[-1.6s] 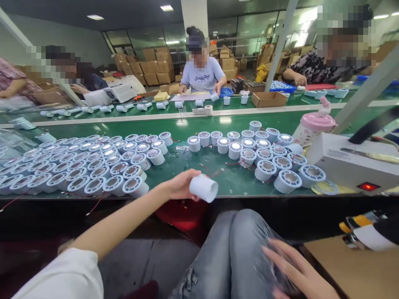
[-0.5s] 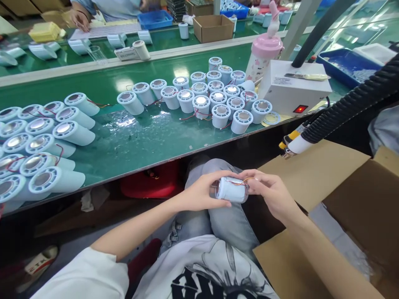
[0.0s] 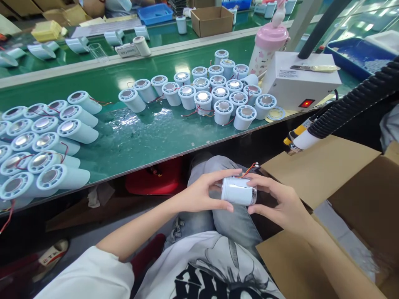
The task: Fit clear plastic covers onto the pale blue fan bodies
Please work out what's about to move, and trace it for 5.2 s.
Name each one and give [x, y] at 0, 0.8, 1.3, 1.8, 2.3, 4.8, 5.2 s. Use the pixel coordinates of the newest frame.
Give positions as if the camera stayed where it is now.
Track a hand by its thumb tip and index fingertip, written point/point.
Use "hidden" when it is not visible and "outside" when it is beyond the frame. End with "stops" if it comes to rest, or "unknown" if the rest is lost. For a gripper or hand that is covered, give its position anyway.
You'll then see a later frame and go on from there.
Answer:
pale blue fan body: [237, 191] [240, 196] [242, 197] [242, 194] [245, 200] hidden hidden
clear plastic cover: [241, 192] [245, 197] [247, 198] [246, 195] [249, 201] hidden hidden
pale blue fan body: [132, 100] [132, 100] [132, 100] [132, 100] [132, 100] [173, 143] [224, 187]
left hand: [234, 214]/[244, 171] [237, 221]/[250, 178] [236, 220]/[253, 180] [241, 212]/[246, 175] [240, 220]/[246, 176] [161, 117]/[183, 141] [226, 148]/[237, 183]
right hand: [247, 208]/[246, 186] [254, 195]/[249, 184] [255, 179]/[247, 200] [251, 214]/[253, 181] [254, 217]/[248, 189] unknown

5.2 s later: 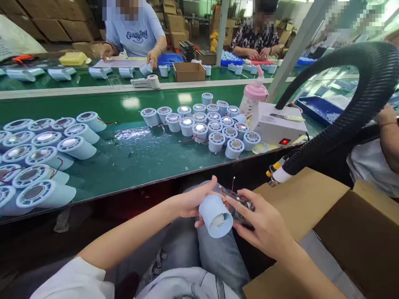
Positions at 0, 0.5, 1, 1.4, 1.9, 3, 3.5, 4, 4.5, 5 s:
pale blue fan body: [215, 215] [211, 226] [224, 215] [232, 218] [235, 223] [271, 195] [267, 221] [267, 221] [276, 223] [277, 227]
clear plastic cover: [242, 209] [236, 214] [236, 219] [237, 219] [240, 225] [262, 199] [260, 226] [260, 225] [266, 228] [266, 232]
left hand: [220, 176]/[228, 211] [232, 206]/[226, 232] [232, 241]/[236, 204] [232, 239]/[242, 205] [233, 247]/[240, 200] [260, 206]/[259, 184] [246, 246]/[263, 206] [248, 249]/[262, 206] [250, 249]/[269, 209] [248, 255]/[270, 216]
right hand: [237, 220]/[225, 200] [235, 224]/[225, 211] [238, 214]/[240, 227] [246, 211]/[252, 229] [246, 243]/[246, 219] [263, 213]/[269, 199] [266, 242]/[267, 218] [271, 227]/[264, 216] [279, 219]/[266, 219] [280, 214]/[264, 235]

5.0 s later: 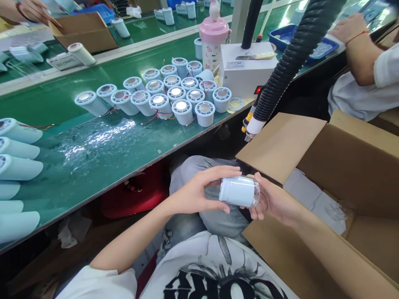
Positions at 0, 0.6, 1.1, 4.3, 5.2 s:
pale blue fan body: [90, 102] [90, 102] [90, 102] [162, 180] [211, 185]
left hand: [230, 217]/[243, 176] [236, 207]/[237, 170] [230, 218]/[239, 175] [157, 156]/[171, 168] [221, 206]/[220, 173]
right hand: [253, 172]/[243, 194] [245, 206]/[243, 185] [242, 210]/[236, 184] unknown

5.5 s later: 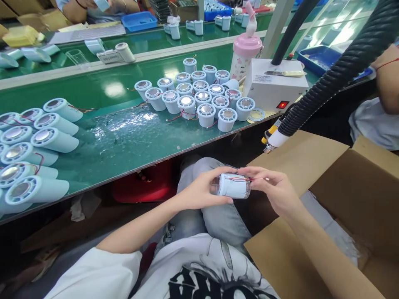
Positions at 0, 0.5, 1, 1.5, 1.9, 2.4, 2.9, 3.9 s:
pale blue fan body: [233, 186] [234, 194] [236, 198] [237, 198] [238, 200] [240, 204] [241, 202] [244, 209]
clear plastic cover: [238, 187] [239, 195] [242, 199] [242, 199] [244, 201] [247, 205] [247, 203] [256, 210]
left hand: [235, 205]/[239, 173] [233, 218]/[242, 175] [232, 222]/[245, 179] [232, 222]/[246, 181] [230, 223]/[248, 183] [231, 225]/[251, 189] [236, 228]/[246, 183] [233, 237]/[240, 212]
right hand: [248, 185]/[249, 188] [246, 209]/[243, 187] [249, 204]/[244, 187] [251, 186]/[244, 188] [251, 181]/[247, 197] [256, 186]/[249, 196] [250, 180]/[247, 209] [251, 185]/[250, 216]

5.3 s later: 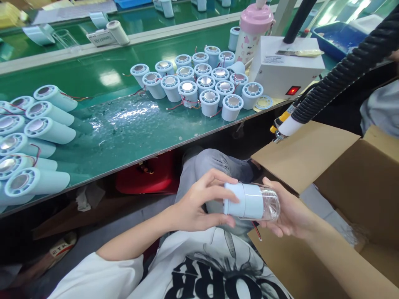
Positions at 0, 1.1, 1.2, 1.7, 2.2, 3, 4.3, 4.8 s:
pale blue fan body: [243, 201] [242, 201] [241, 201] [239, 202] [232, 201] [233, 204] stops
clear plastic cover: [261, 203] [259, 203] [258, 202] [256, 203] [247, 205] [244, 208] [243, 209] [240, 206]
left hand: [236, 233]/[239, 209] [235, 232]/[234, 209] [235, 232]/[237, 200] [233, 235]/[237, 190] [226, 198]/[233, 192] [226, 207]/[232, 194] [233, 244]/[241, 188] [236, 233]/[235, 181]
right hand: [255, 178]/[255, 218] [253, 178]/[252, 216] [253, 178]/[251, 216] [251, 179]/[248, 217] [249, 182]/[242, 207] [249, 186]/[241, 204] [245, 188]/[242, 229] [246, 225]/[243, 195]

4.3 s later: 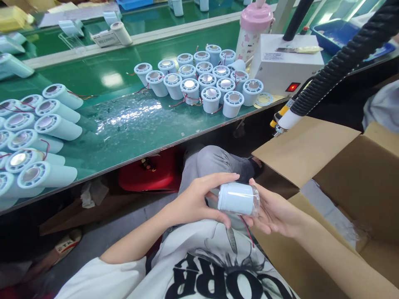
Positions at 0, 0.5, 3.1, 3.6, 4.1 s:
pale blue fan body: [143, 72] [143, 72] [143, 72] [126, 77] [173, 144]
left hand: [234, 232]/[242, 179] [236, 221]/[236, 173] [128, 71]/[121, 68] [143, 69]/[140, 74] [174, 118]/[185, 134]
right hand: [245, 181]/[242, 219] [246, 215]/[243, 186] unknown

